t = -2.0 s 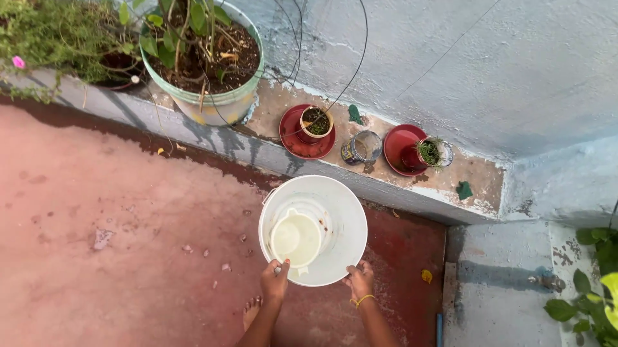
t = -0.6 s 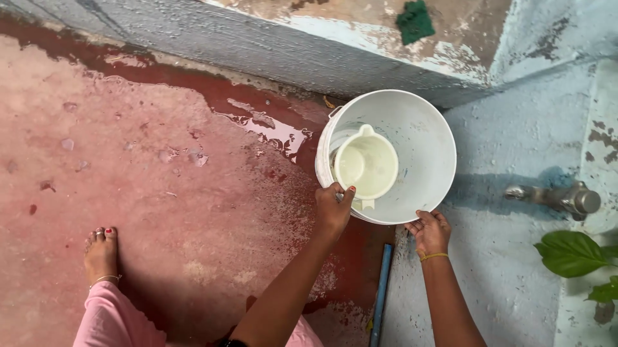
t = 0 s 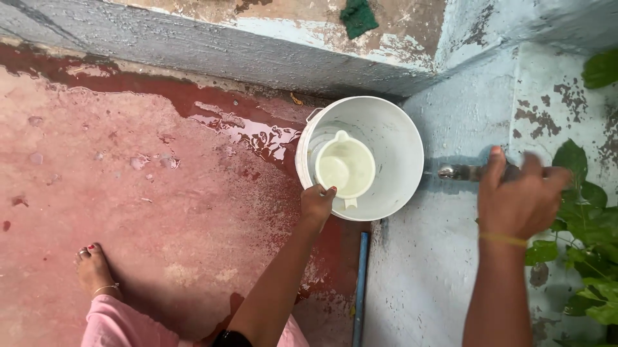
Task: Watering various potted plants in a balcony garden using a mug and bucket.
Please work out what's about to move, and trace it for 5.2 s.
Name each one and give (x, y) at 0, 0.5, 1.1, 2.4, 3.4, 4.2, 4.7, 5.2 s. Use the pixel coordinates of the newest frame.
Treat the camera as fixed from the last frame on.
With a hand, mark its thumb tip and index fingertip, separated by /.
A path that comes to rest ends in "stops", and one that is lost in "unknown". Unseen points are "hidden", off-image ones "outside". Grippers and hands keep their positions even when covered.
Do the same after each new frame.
white plastic bucket: (361, 158) (361, 139) stops
cream plastic mug with spout: (345, 168) (350, 161) (345, 164) (360, 145) stops
metal tap knob: (498, 145) (516, 167) (519, 144) stops
left hand: (336, 189)/(330, 197) (341, 187)/(334, 196) (336, 186)/(329, 196) (343, 168)/(333, 180) (341, 167)/(333, 178) (342, 171)/(342, 167) (342, 172)/(341, 174) (341, 170)/(340, 166)
right hand: (501, 156)/(521, 164) (487, 175)/(487, 163) (359, 191)/(374, 179) (370, 173)/(369, 178) (368, 171)/(369, 176) (368, 173)/(368, 181) stops

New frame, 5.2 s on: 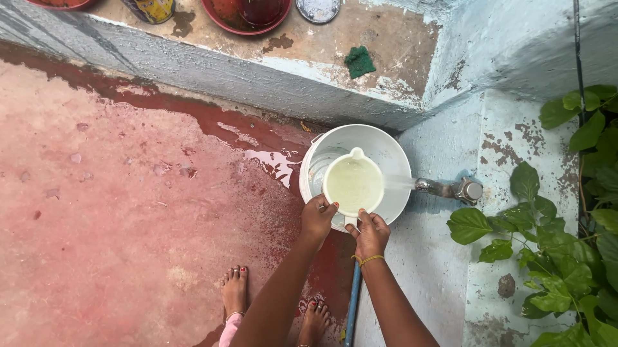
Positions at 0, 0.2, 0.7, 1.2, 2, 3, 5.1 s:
cream plastic mug with spout: (353, 184) (356, 184) (356, 183) (358, 186) (364, 191) (271, 161) outside
left hand: (337, 204)/(337, 200) (338, 203)/(338, 198) (339, 202)/(339, 200) (339, 203)/(340, 202) (343, 204)/(337, 209) (253, 181)/(243, 192) outside
right hand: (362, 209)/(361, 217) (362, 209)/(362, 216) (363, 209)/(364, 216) (364, 211)/(365, 217) (366, 218)/(367, 220) (283, 189)/(284, 192) outside

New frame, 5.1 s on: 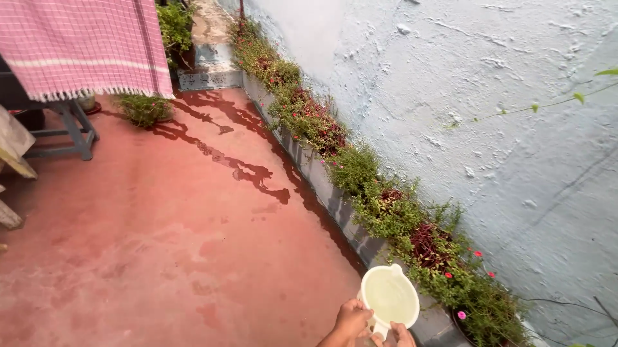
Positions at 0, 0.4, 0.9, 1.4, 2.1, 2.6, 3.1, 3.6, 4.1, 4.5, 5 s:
cream plastic mug with spout: (390, 298) (356, 244) (304, 183) (281, 142) (266, 117) (256, 98) (225, 84) (193, 77) (177, 73) (164, 70) (153, 74)
left hand: (372, 310)/(366, 310) (338, 251)/(332, 252) (291, 188)/(285, 190) (268, 145)/(267, 143) (254, 116)/(253, 117) (245, 100)/(244, 99) (215, 86)/(214, 85) (185, 79)/(184, 79) (169, 76)/(171, 76) (156, 74)/(157, 74) (144, 79)/(147, 80)
right hand: (391, 318)/(384, 307) (363, 267)/(359, 265) (312, 201)/(309, 203) (289, 151)/(289, 156) (276, 127)/(276, 129) (264, 106)/(265, 107) (234, 92)/(235, 93) (204, 83)/(205, 84) (187, 77)/(188, 77) (174, 70)/(178, 73) (158, 68)/(162, 66)

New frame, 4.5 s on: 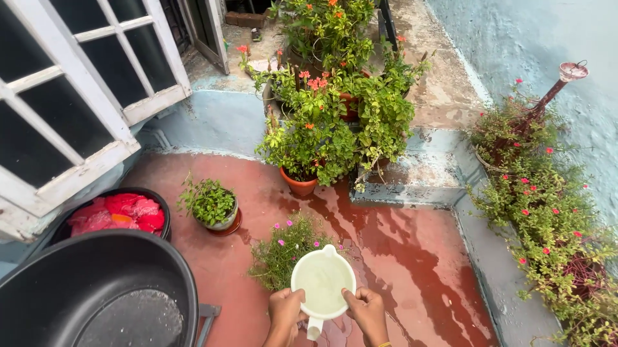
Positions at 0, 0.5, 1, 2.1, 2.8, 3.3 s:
cream plastic mug with spout: (323, 283) (297, 268) (298, 261) (376, 293) (467, 296) (508, 251)
left hand: (303, 296)/(306, 294) (278, 275)/(282, 276) (280, 270)/(284, 271) (351, 291)/(352, 292) (440, 284)/(438, 284) (504, 224)/(493, 231)
right hand: (345, 292)/(353, 307) (310, 260)/(320, 246) (312, 256)/(318, 244) (388, 305)/(398, 298) (493, 297)/(514, 277) (533, 253)/(539, 246)

